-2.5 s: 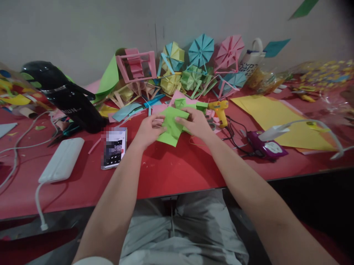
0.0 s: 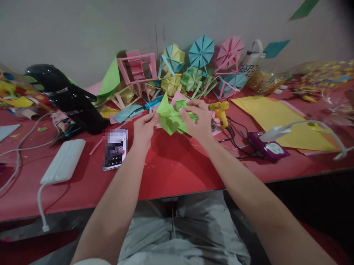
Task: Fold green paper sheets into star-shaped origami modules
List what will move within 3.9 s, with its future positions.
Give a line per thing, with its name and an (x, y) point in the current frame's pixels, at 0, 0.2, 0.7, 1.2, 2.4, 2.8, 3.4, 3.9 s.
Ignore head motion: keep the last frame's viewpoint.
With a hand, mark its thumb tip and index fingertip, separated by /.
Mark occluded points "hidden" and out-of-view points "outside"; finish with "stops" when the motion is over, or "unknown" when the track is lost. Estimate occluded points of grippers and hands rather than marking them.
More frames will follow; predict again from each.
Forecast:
green folded origami paper: (171, 118) (173, 116) (175, 122) (176, 123) (172, 126) (171, 125) (171, 124) (171, 120)
left hand: (161, 113)/(160, 113) (165, 114)/(163, 112) (170, 121)/(173, 119) (171, 128)/(171, 125) (168, 122)/(165, 129) unknown
right hand: (177, 111)/(180, 118) (175, 110)/(177, 124) (173, 119)/(184, 124) (174, 120)/(176, 122) (172, 124)/(169, 125) (168, 125)/(163, 124) (165, 128)/(162, 124) (173, 112)/(175, 116)

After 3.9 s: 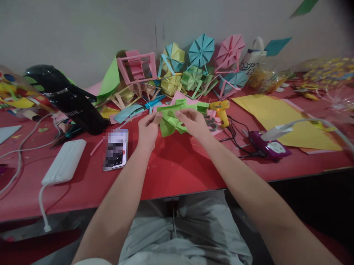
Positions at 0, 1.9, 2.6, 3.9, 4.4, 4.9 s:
green folded origami paper: (171, 120) (172, 121) (175, 126) (171, 121) stops
left hand: (164, 113)/(163, 118) (166, 114)/(165, 117) (174, 116)/(170, 122) (171, 118)/(165, 113) (166, 115)/(164, 113) (168, 117)/(164, 112)
right hand: (173, 112)/(175, 115) (170, 117)/(173, 125) (168, 121)/(172, 123) unknown

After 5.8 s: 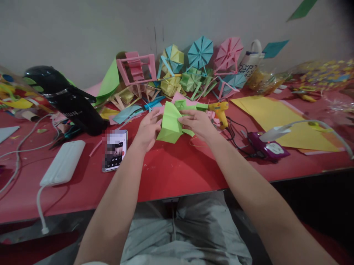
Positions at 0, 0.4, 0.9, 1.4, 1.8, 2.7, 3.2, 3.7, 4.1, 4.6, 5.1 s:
green folded origami paper: (171, 124) (169, 127) (166, 129) (173, 135) (173, 133) (173, 133) (171, 133) (172, 132) (172, 133) (173, 133) (171, 131)
left hand: (167, 123)/(166, 111) (169, 121)/(165, 120) (163, 113)/(163, 120) (177, 131)/(179, 125) (178, 131)/(174, 125) (178, 130)/(175, 125) (169, 128)/(170, 122) (169, 128)/(172, 123) (168, 129)/(172, 123) (174, 128)/(172, 122) (169, 126)/(169, 121)
right hand: (175, 120)/(177, 114) (173, 125)/(174, 118) (175, 125)/(169, 123) (169, 125)/(175, 128) (170, 123)/(177, 126) (170, 124)/(179, 128) (169, 132)/(170, 132) (170, 126)/(172, 129) (171, 127)/(172, 129) (171, 127)/(173, 127) (170, 129)/(169, 117)

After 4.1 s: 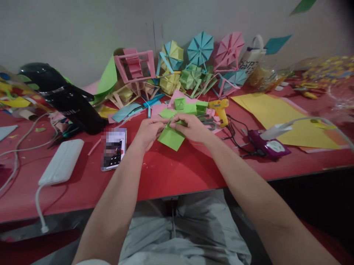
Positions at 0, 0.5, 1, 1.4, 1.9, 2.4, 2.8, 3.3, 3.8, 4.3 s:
left hand: (168, 127)/(172, 121) (173, 126)/(171, 120) (169, 125)/(168, 119) (168, 123)/(169, 120) (165, 126)/(170, 120) (173, 125)/(170, 119) (171, 124)/(168, 119) (168, 123)/(165, 118) (169, 126)/(167, 122) (174, 124)/(167, 125)
right hand: (170, 125)/(172, 128) (170, 125)/(173, 126) (169, 127)/(168, 115) (169, 126)/(167, 123) (169, 124)/(169, 124) (170, 123)/(169, 124) (170, 120)/(173, 114) (171, 118)/(175, 122) stops

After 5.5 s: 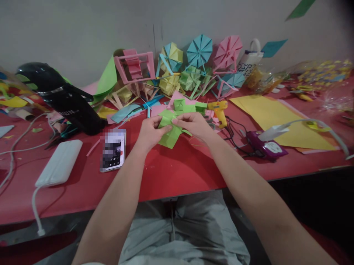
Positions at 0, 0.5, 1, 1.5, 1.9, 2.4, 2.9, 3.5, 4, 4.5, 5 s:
green folded origami paper: (170, 128) (171, 129) (173, 131) (175, 132) (176, 132) (172, 124) (169, 124) (167, 114) (172, 119) stops
left hand: (176, 126)/(171, 122) (179, 130)/(172, 121) (181, 131)/(174, 120) (182, 133)/(176, 119) (183, 133)/(178, 120) (175, 121)/(171, 118) (170, 119)/(167, 118) (165, 115)/(161, 114) (165, 126)/(164, 117) (165, 127)/(161, 118) (166, 127)/(160, 120)
right hand: (170, 122)/(174, 126) (170, 119)/(175, 125) (167, 122)/(173, 127) (168, 121)/(170, 125) (169, 119)/(171, 124) (172, 118)/(177, 122) (172, 118)/(176, 123) (167, 129)/(164, 127) (174, 117)/(176, 112) (174, 119)/(180, 119) (176, 117)/(180, 117)

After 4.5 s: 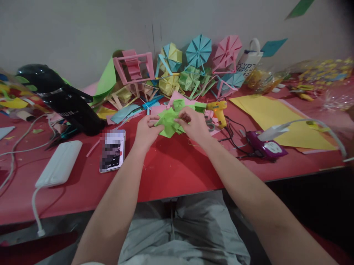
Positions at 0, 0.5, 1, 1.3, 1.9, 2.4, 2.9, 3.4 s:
right hand: (174, 119)/(179, 119) (175, 117)/(179, 118) (173, 120)/(179, 122) (170, 129)/(176, 130) (174, 125)/(168, 123) (176, 124)/(167, 121) (174, 128)/(161, 121) (170, 128)/(162, 119)

